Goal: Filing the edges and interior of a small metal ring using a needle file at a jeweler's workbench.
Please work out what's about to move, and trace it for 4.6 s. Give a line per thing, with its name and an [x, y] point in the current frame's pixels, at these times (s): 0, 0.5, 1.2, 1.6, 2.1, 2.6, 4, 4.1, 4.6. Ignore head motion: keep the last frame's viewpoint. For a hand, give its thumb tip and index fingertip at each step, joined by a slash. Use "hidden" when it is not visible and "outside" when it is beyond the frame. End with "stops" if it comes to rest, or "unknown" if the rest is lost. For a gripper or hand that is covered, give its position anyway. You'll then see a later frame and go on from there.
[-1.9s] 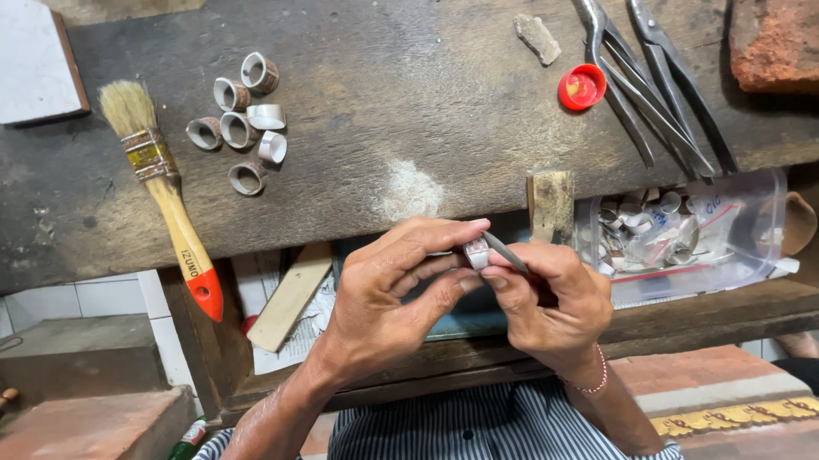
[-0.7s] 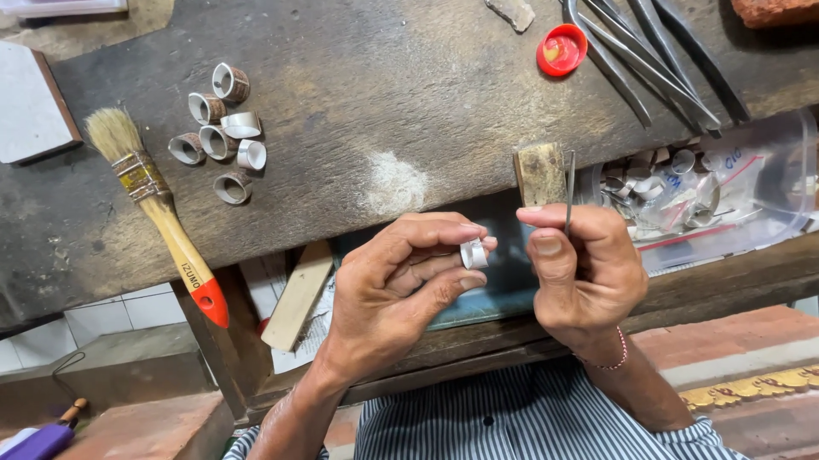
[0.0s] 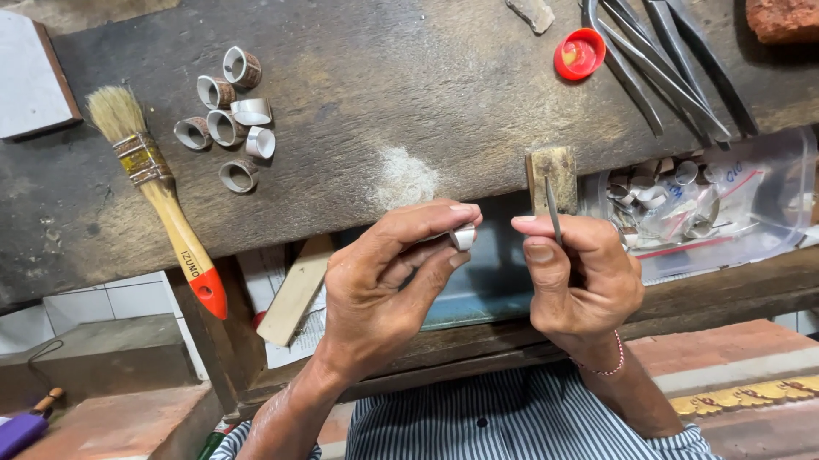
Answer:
steel needle file: [554, 216] [547, 218] [547, 217] [543, 218] [541, 218] [534, 223] [503, 237] [500, 237] [494, 238]
left hand: [463, 258]/[460, 218] [466, 260]/[453, 211] [469, 268]/[456, 217] [460, 261]/[454, 214] [464, 258]/[451, 206] [463, 258]/[450, 206] [457, 259]/[469, 212] [454, 257]/[470, 210] [447, 247]/[468, 205]
right hand: [540, 237]/[532, 225] [537, 238]/[530, 226] [536, 239]/[530, 225] [534, 239]/[530, 224] [532, 239]/[527, 224] [528, 241]/[523, 226] [513, 247]/[514, 235] [510, 247]/[512, 235] [505, 249]/[508, 237]

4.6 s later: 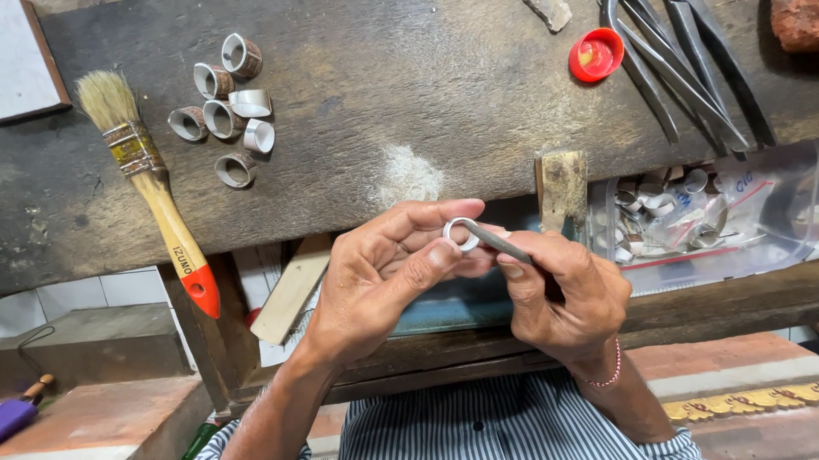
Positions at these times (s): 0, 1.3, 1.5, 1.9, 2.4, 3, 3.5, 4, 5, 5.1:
small silver ring: [461, 234] [455, 226] [465, 234] [463, 233] [462, 235] [454, 241] [422, 212] [389, 182] [402, 200] [401, 198]
steel needle file: [500, 244] [498, 248] [503, 251] [510, 246] [508, 247] [512, 230] [458, 188] stops
left hand: [452, 254]/[474, 209] [439, 238]/[475, 200] [457, 257]/[477, 204] [469, 266]/[465, 211] [468, 258]/[464, 215] [468, 262]/[455, 219] [399, 199]/[396, 175] [382, 194]/[394, 188] [394, 210]/[396, 177] [404, 212]/[395, 173]
right hand: [512, 256]/[515, 243] [512, 259]/[514, 243] [513, 259]/[514, 242] [517, 258]/[520, 241] [517, 257]/[518, 241] [534, 260]/[528, 233] [503, 242]/[496, 200] [511, 245]/[489, 210] [502, 249]/[486, 211] [503, 250]/[489, 212]

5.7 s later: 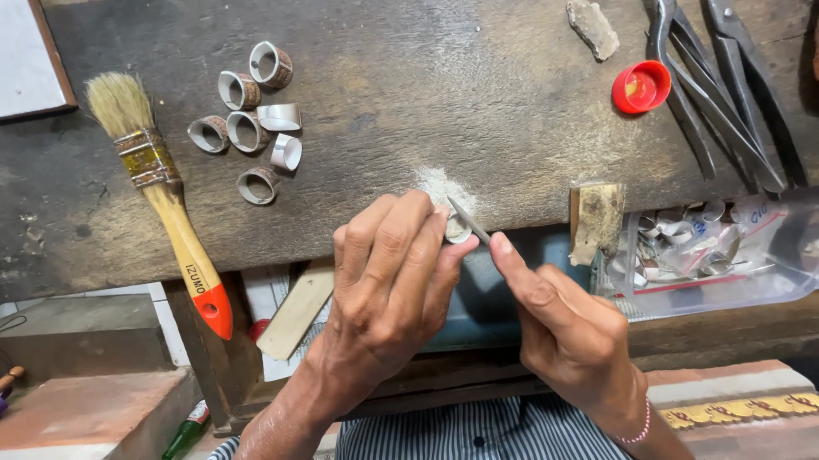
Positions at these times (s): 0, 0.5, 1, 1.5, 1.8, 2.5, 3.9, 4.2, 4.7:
steel needle file: [472, 224] [458, 205] [457, 203] [478, 217] [485, 215] [461, 209] [476, 214] [476, 217] [457, 199]
right hand: [520, 280]/[501, 242] [524, 271]/[495, 233] [521, 266]/[490, 232] [528, 279]/[510, 234] [529, 288]/[514, 240] [519, 286]/[502, 242] [531, 289]/[504, 243] [529, 289]/[503, 244] [523, 272]/[500, 225]

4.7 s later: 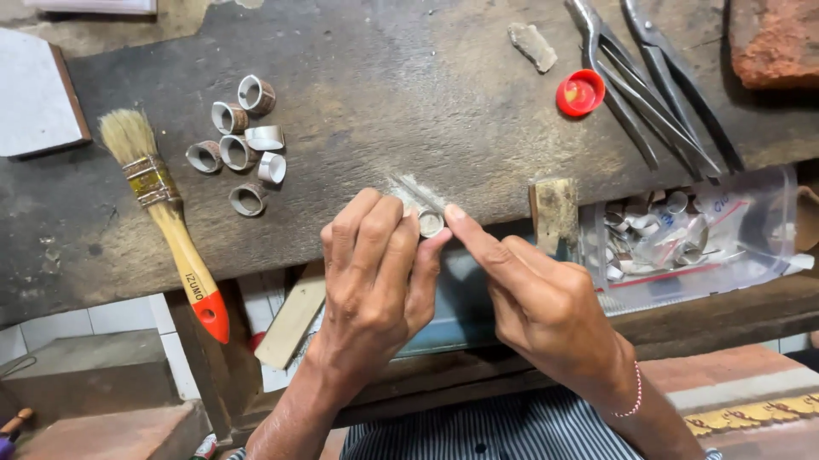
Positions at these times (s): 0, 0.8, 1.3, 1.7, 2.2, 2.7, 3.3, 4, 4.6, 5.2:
steel needle file: [424, 197] [442, 201] [450, 203] [434, 205] [432, 202] [423, 195] [418, 194] [427, 212] [408, 192] [437, 220]
left hand: [441, 233]/[419, 219] [439, 232]/[417, 214] [439, 229]/[414, 217] [438, 229]/[417, 215] [437, 231]/[415, 214] [431, 233]/[414, 216] [426, 230]/[408, 223] stops
right hand: [489, 260]/[461, 216] [502, 265]/[476, 225] [511, 265]/[486, 225] [490, 266]/[465, 230] [488, 264]/[465, 229] [483, 259]/[453, 222] [486, 252]/[457, 213] [487, 271]/[459, 233] [483, 249]/[452, 211] [503, 271]/[471, 238]

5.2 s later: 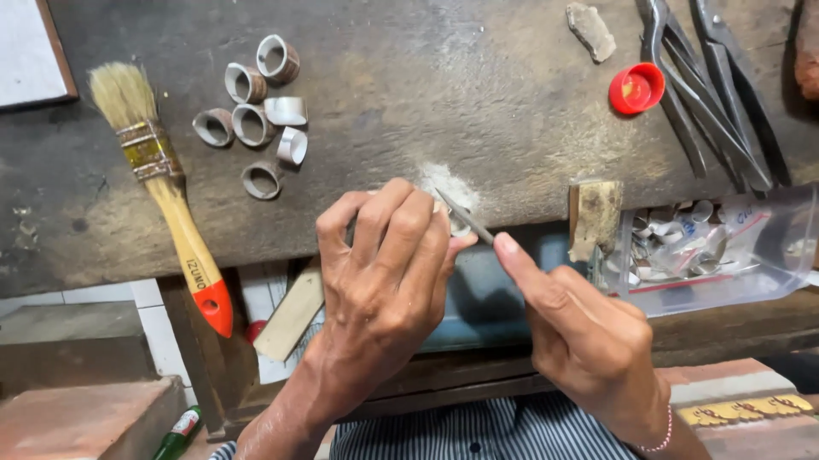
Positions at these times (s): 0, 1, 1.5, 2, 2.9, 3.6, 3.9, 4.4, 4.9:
steel needle file: [467, 220] [451, 189] [471, 218] [456, 193] [475, 207] [465, 212] [466, 208] [465, 214] [447, 193]
right hand: [535, 279]/[504, 242] [516, 255]/[488, 219] [526, 274]/[499, 237] [514, 258]/[497, 222] [530, 275]/[510, 231] [518, 272]/[494, 234] [522, 274]/[497, 236] [523, 275]/[501, 238] [509, 264]/[487, 224]

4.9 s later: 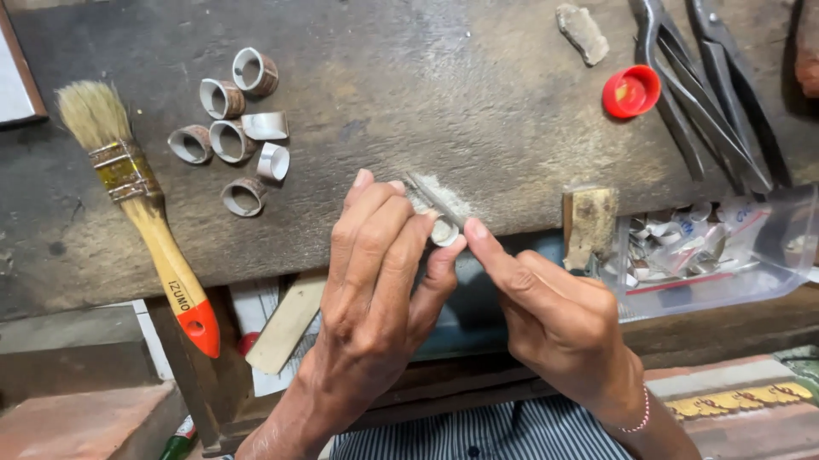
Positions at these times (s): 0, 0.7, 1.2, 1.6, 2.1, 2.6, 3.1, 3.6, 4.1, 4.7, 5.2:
steel needle file: [438, 203] [433, 204] [434, 200] [452, 216] [444, 207] [439, 204] [428, 194] [435, 200] [451, 209] [437, 202] [435, 196]
right hand: [503, 275]/[480, 236] [506, 269]/[478, 230] [497, 270]/[471, 231] [512, 281]/[485, 244] [505, 276]/[481, 239] [502, 273]/[477, 232] [504, 267]/[473, 227] [503, 272]/[480, 229] [518, 284]/[490, 240] [509, 270]/[473, 234] [510, 266]/[481, 225]

